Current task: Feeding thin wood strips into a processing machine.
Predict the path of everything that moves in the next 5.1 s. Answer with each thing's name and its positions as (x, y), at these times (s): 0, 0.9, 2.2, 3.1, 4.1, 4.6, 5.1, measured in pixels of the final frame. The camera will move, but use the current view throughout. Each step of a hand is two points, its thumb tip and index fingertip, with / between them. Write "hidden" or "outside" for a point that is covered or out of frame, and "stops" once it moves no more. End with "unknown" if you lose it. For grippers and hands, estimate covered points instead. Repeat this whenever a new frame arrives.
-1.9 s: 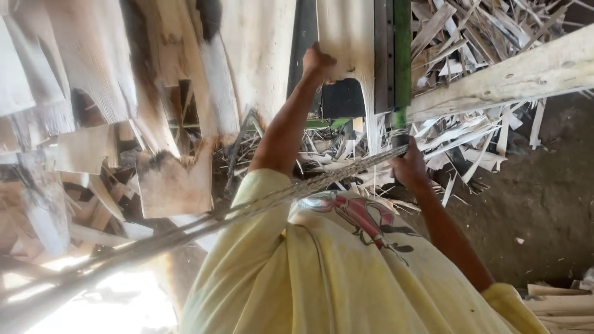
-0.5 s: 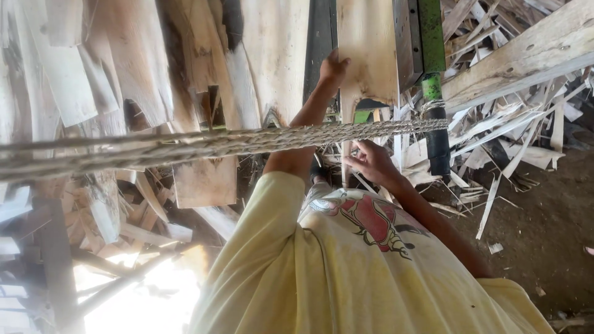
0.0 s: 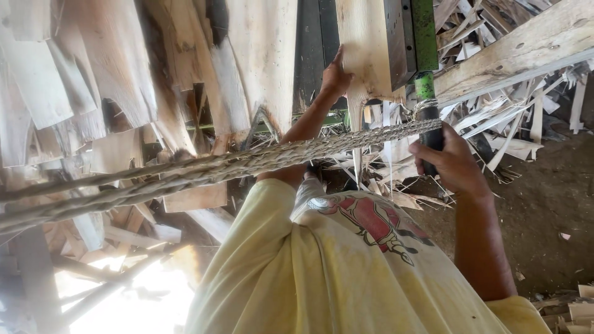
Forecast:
green cutter lever with black handle: (424, 80) (416, 77) (404, 79) (414, 75) stops
pale wood veneer strip with ragged tail: (364, 48) (368, 37) (360, 42) (371, 32) (285, 55) (173, 69) (177, 72)
pale rectangular wood veneer strip: hidden hidden hidden hidden hidden (447, 78) (365, 58)
left hand: (351, 76)/(340, 42) (359, 43)/(352, 11) (352, 32)/(346, 23) (365, 25)/outside (338, 123)/(335, 115) (260, 112)/(258, 111) (255, 113)/(254, 111)
right hand: (412, 146)/(420, 132) (405, 139)/(422, 117) (396, 138)/(411, 118) (425, 120)/(416, 118) (385, 123)/(380, 126) (452, 111)/(464, 105) unknown

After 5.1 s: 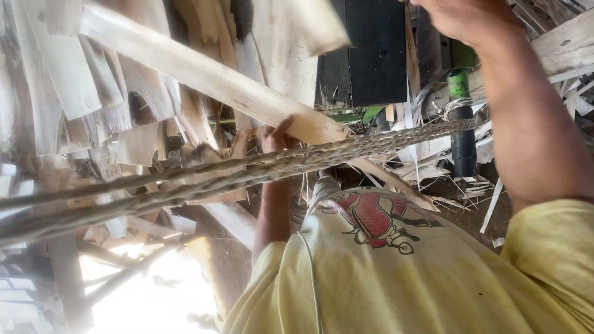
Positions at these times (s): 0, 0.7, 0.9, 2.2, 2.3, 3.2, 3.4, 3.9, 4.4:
green cutter lever with black handle: (458, 78) (454, 82) (453, 88) (435, 95) (436, 91) (438, 88) (438, 89) (447, 80) (458, 83)
pale wood veneer strip with ragged tail: (218, 81) (280, 76) (272, 77) (319, 40) (332, 56) (312, 62) (310, 62) (318, 69) (317, 87)
pale rectangular wood veneer strip: (397, 67) (270, 39) stops
left hand: (289, 121)/(288, 118) (300, 63)/(302, 67) (284, 69)/(285, 66) (335, 54)/(329, 55) (339, 72)/(333, 68) (297, 72)/(292, 57) (319, 76)/(306, 42) (303, 62)/(306, 55) (322, 93)/(329, 61)

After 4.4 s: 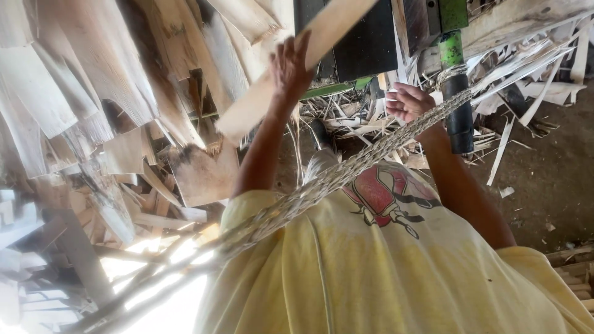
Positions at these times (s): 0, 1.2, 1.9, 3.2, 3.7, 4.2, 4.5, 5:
green cutter lever with black handle: (450, 43) (450, 43) (448, 46) (440, 75) stops
pale wood veneer strip with ragged tail: (297, 61) (361, 101) (301, 37) (306, 55) (267, 99) (184, 150) (141, 187) hidden
left hand: (304, 67)/(307, 30) (355, 107)/(351, 101) (300, 28)/(300, 25) (273, 30)/(269, 21) (289, 114)/(281, 106) (240, 186)/(231, 171) (188, 204)/(183, 194) (195, 177)/(166, 167)
right hand: (405, 90)/(397, 84) (392, 78)/(394, 77) (439, 119)/(449, 75) (422, 105)/(410, 104) (340, 132)/(335, 131) (264, 172)/(261, 166) (232, 181)/(226, 168) (328, 129)/(341, 111)

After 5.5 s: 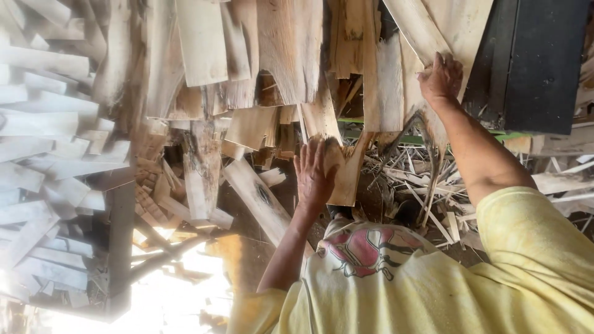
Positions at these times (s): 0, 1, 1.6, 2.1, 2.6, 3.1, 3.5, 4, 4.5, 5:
green cutter lever with black handle: outside outside outside outside (593, 140) (537, 143) (548, 138) (558, 135) (565, 130) (543, 134)
pale rectangular wood veneer strip: (418, 28) (459, 112) (499, 100) (405, 72) (402, 75) (409, 63) (408, 48) (458, 93) (483, 95) (489, 93)
left hand: (335, 163)/(319, 139) (430, 123)/(425, 118) (440, 133)/(438, 128) (355, 85)/(350, 85) (387, 78)/(387, 79) (397, 66)/(394, 70) (395, 58)/(393, 57) (419, 128)/(403, 105) (438, 118)/(437, 100) (445, 111)/(451, 89)
right hand: (420, 73)/(437, 56) (461, 174)/(464, 166) (461, 184)/(457, 183) (555, 196)/(562, 165) (552, 201)/(569, 176) (505, 193)/(523, 174) (510, 191)/(525, 180) (518, 187)/(538, 169) (531, 186)/(547, 164) (514, 187)/(536, 168)

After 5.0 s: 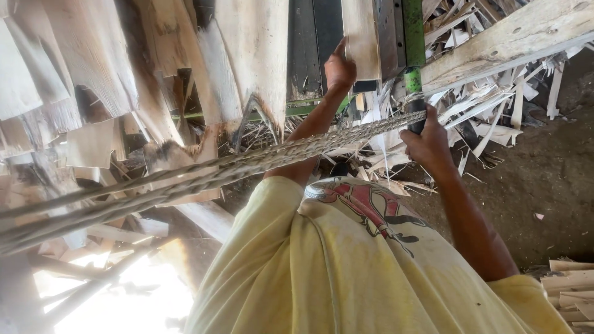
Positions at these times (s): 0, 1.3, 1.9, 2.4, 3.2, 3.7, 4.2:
green cutter lever with black handle: (412, 73) (405, 85) (423, 63) (423, 63) (426, 59) (429, 56) (404, 81)
pale rectangular wood veneer strip: (361, 37) (314, 46) (328, 74) (302, 53) (263, 46) outside outside
left hand: (344, 61)/(344, 36) (305, 67)/(298, 52) (322, 94)/(321, 87) (309, 61)/(306, 56) (292, 41)/(295, 43) outside outside
right hand: (402, 135)/(421, 108) (394, 141)/(412, 119) (346, 123)/(349, 100) (362, 151)/(364, 135) (430, 104)/(425, 91) (426, 126)/(439, 101) (398, 136)/(410, 118)

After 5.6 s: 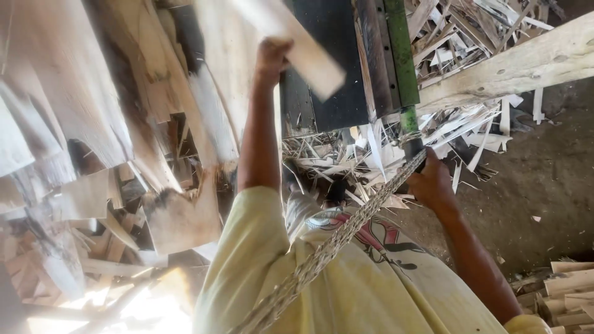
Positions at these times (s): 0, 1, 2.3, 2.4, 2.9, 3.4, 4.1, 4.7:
green cutter lever with black handle: (407, 110) (471, 88) (445, 119) stops
pale rectangular wood veneer strip: (283, 35) (299, 26) (331, 106) (331, 109) (314, 120) (265, 140) (283, 128) (348, 103)
left hand: (285, 37)/(283, 39) (262, 24)/(265, 20) (329, 101)/(322, 93) (327, 102)/(320, 93) (279, 90)/(284, 85) (242, 127)/(250, 119) (280, 141)/(259, 115) (345, 132)/(336, 115)
right hand: (407, 170)/(413, 154) (457, 175)/(478, 147) (352, 169)/(357, 169) (350, 170)/(362, 171) (343, 163)/(344, 150) (286, 171)/(284, 156) (302, 169)/(301, 156) (367, 146)/(362, 138)

